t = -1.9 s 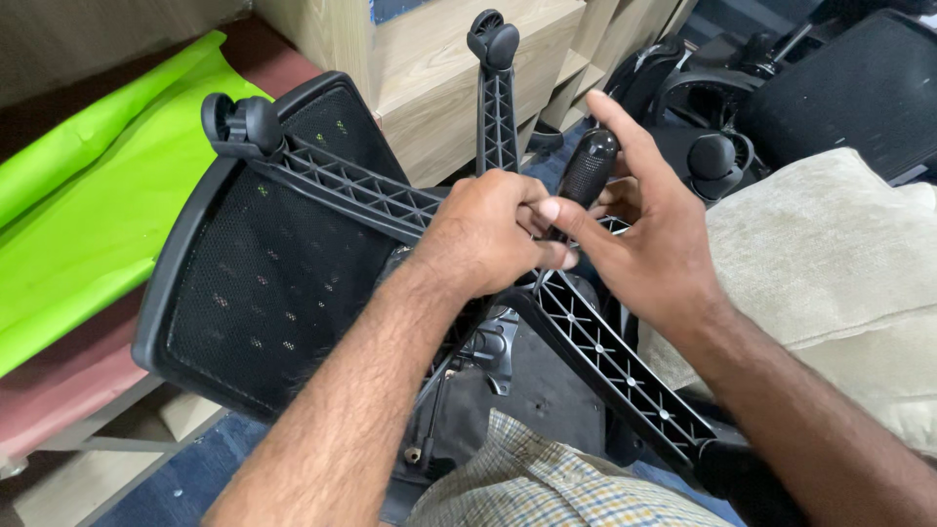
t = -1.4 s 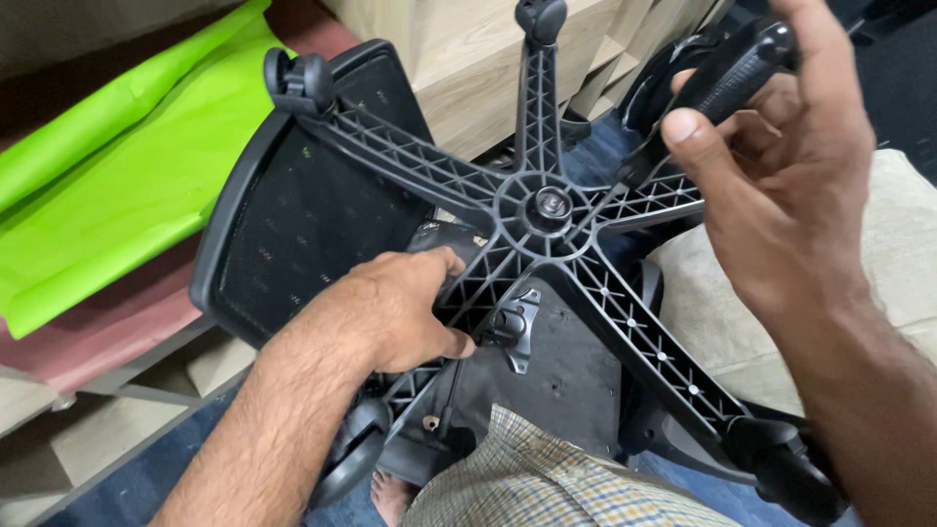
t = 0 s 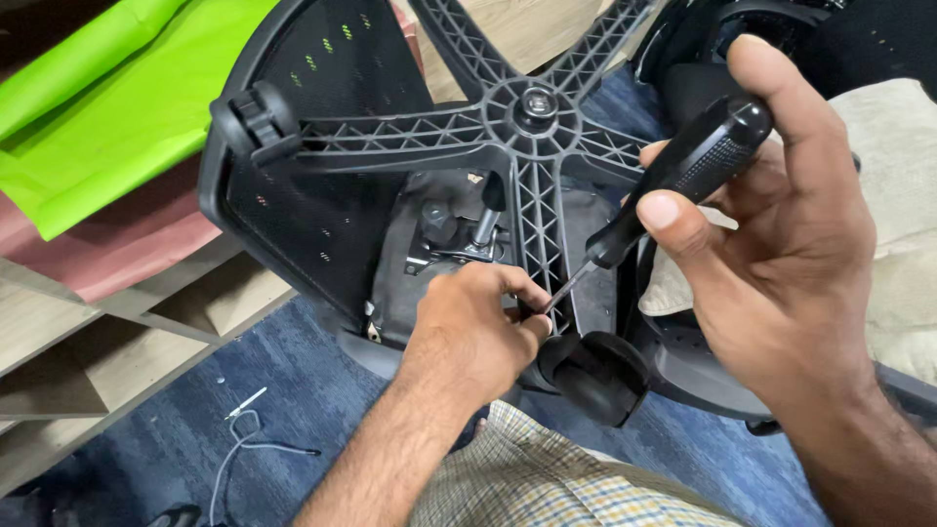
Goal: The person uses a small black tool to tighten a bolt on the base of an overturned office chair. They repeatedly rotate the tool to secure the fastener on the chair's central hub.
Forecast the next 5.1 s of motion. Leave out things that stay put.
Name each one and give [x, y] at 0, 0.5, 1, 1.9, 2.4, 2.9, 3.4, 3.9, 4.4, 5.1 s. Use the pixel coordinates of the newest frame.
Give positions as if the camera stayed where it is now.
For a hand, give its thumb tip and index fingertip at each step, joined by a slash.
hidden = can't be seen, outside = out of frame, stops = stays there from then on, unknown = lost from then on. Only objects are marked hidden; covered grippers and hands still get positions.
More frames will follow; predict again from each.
black-handled screwdriver: [659, 190] [742, 220] [729, 226] [718, 231] [705, 217] [692, 223] [705, 227] [746, 211] [709, 229] [707, 220]
left hand: [540, 330]/[542, 310] [614, 339]/[605, 332] [614, 348]/[602, 329] [606, 341]/[591, 319] [597, 326]/[590, 311] [609, 323]/[604, 310] [614, 342]/[611, 320] [734, 284]/[696, 241] [708, 293]/[687, 235] [696, 286]/[695, 202]
right hand: [648, 208]/[748, 63] [737, 248]/[878, 94] [737, 262]/[840, 114] [707, 234]/[766, 137] [733, 212]/[759, 122] [705, 240]/[733, 124] [747, 255]/[756, 140] [756, 234]/[765, 139] [701, 249]/[709, 154] [715, 246]/[732, 139]

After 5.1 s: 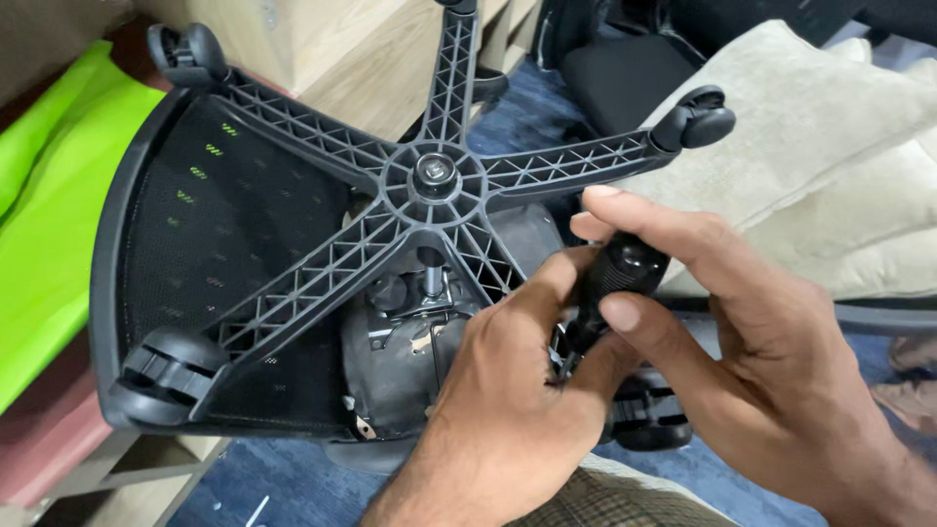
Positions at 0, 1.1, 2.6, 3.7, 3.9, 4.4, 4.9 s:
black-handled screwdriver: [608, 290] [626, 321] [620, 292] [595, 298] [595, 304] [574, 298] [563, 295]
left hand: [618, 353]/[597, 261] [607, 372]/[573, 272] [591, 359]/[588, 283] [592, 360]/[564, 305] [604, 365]/[589, 306] [603, 362]/[586, 303] [584, 369]/[546, 336]
right hand: [619, 322]/[603, 217] [630, 355]/[619, 260] [606, 322]/[614, 211] [581, 343]/[580, 239] [582, 345]/[580, 236] [578, 346]/[570, 228] [546, 350]/[538, 224]

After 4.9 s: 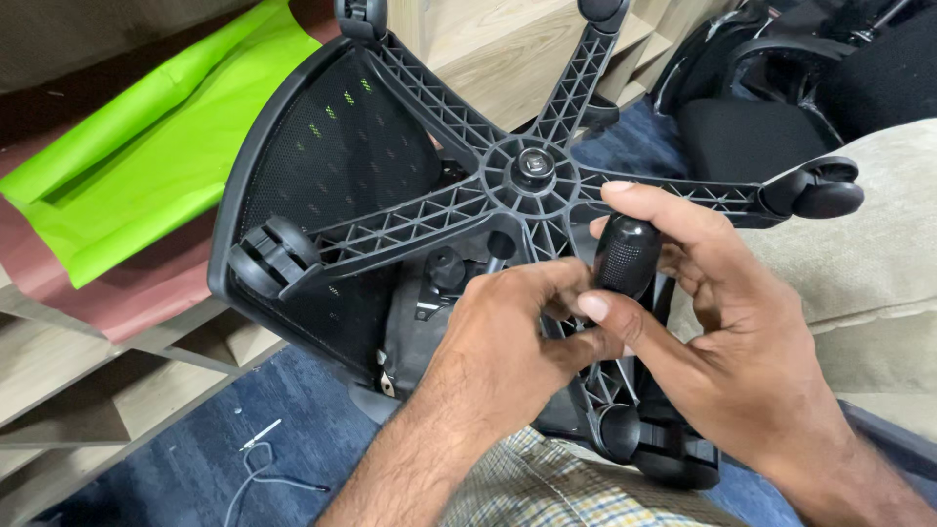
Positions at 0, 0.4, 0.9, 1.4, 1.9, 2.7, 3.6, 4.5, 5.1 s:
black-handled screwdriver: [621, 271] [625, 259] [653, 259] [640, 273] [671, 265] [696, 283] [714, 295] [662, 273] [685, 277]
left hand: [622, 344]/[593, 312] [630, 330]/[621, 299] [643, 333]/[647, 296] [644, 341]/[639, 282] [657, 337]/[658, 275] [667, 351]/[654, 292] [685, 361]/[673, 310] [664, 342]/[623, 302] [666, 333]/[664, 281]
right hand: [593, 312]/[618, 197] [604, 298]/[637, 161] [635, 298]/[675, 163] [624, 292]/[628, 223] [649, 286]/[655, 215] [668, 302]/[678, 230] [723, 323]/[706, 241] [641, 291]/[644, 223] [669, 289]/[689, 231]

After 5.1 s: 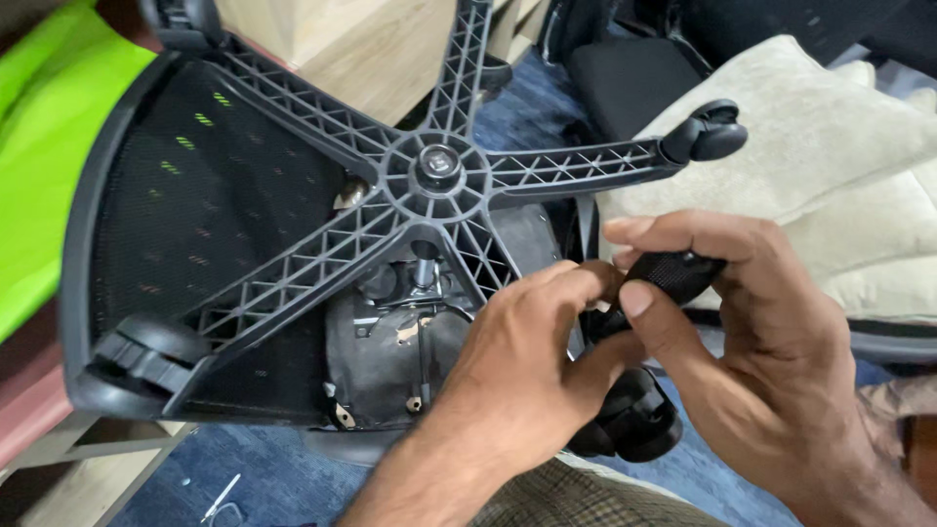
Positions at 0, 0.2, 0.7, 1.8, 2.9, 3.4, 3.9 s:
black-handled screwdriver: [651, 287] [662, 291] [685, 303] [670, 316] [597, 266] [595, 266] [578, 246]
left hand: [643, 350]/[629, 292] [628, 345]/[616, 301] [646, 359]/[615, 321] [654, 394]/[628, 351] [613, 341]/[597, 296] [592, 339]/[558, 288] [605, 325]/[583, 255]
right hand: [637, 303]/[647, 237] [649, 317]/[652, 247] [662, 336]/[702, 229] [676, 374]/[681, 228] [584, 316]/[565, 173] [571, 302]/[565, 224] [547, 276]/[533, 187]

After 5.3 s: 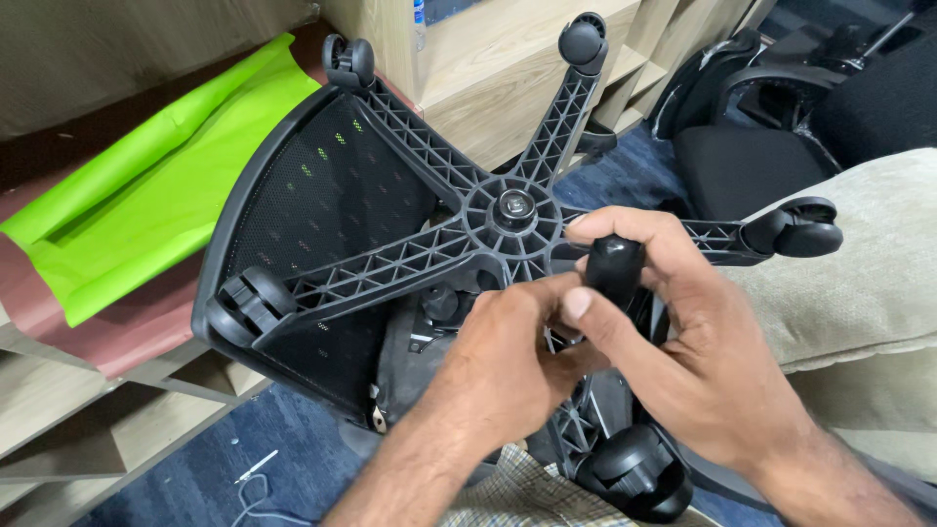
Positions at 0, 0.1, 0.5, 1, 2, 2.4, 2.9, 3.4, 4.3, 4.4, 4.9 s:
black-handled screwdriver: [609, 281] [613, 282] [615, 277] [600, 284] [565, 282] [552, 287] [562, 295] [552, 306] [570, 305] [566, 303] [561, 294]
left hand: [597, 356]/[599, 307] [605, 352]/[587, 325] [617, 346]/[600, 314] [609, 359]/[589, 315] [578, 367]/[560, 337] [589, 365]/[559, 311] [585, 372]/[563, 326] [580, 373]/[546, 340] [581, 376]/[571, 336] [569, 380]/[533, 350] [579, 375]/[547, 346]
right hand: [575, 301]/[574, 236] [577, 299]/[585, 235] [591, 292]/[581, 236] [587, 314]/[575, 230] [549, 314]/[556, 199] [522, 326]/[519, 242] [526, 324]/[526, 258] [526, 346]/[524, 268] [561, 334]/[534, 259] [537, 342]/[532, 261] [545, 331]/[543, 242]

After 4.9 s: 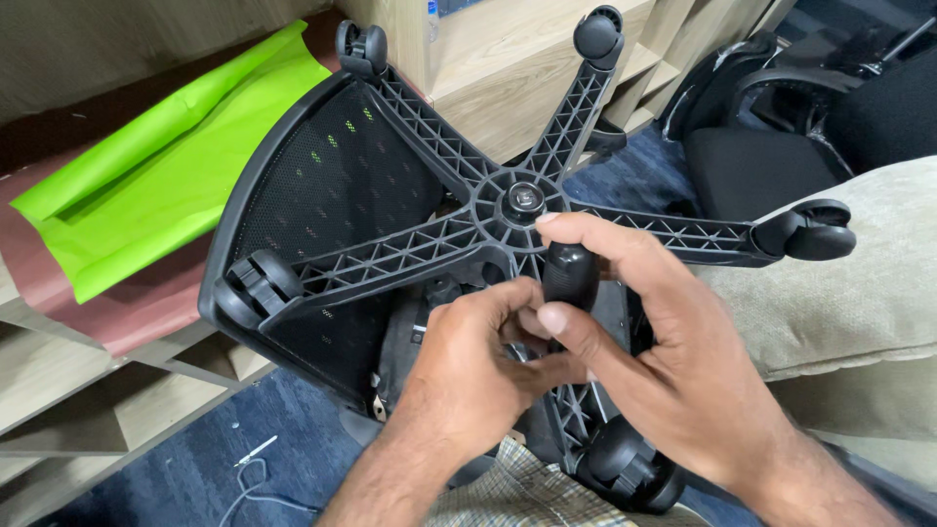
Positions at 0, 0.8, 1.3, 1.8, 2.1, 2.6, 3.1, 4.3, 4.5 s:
black-handled screwdriver: [568, 284] [588, 302] [611, 309] [620, 306] [608, 291] [590, 294] [569, 289] [552, 279] [552, 287]
left hand: [584, 366]/[552, 337] [606, 387]/[592, 323] [613, 378]/[582, 320] [617, 375]/[583, 329] [607, 371]/[593, 321] [605, 369]/[578, 304] [587, 363]/[557, 309] [576, 363]/[542, 330] [570, 359]/[558, 324]
right hand: [551, 319]/[552, 230] [570, 332]/[573, 244] [594, 336]/[595, 254] [602, 343]/[615, 256] [602, 325]/[596, 225] [590, 339]/[574, 234] [554, 328]/[545, 235] [526, 303]/[517, 232] [529, 314]/[508, 250]

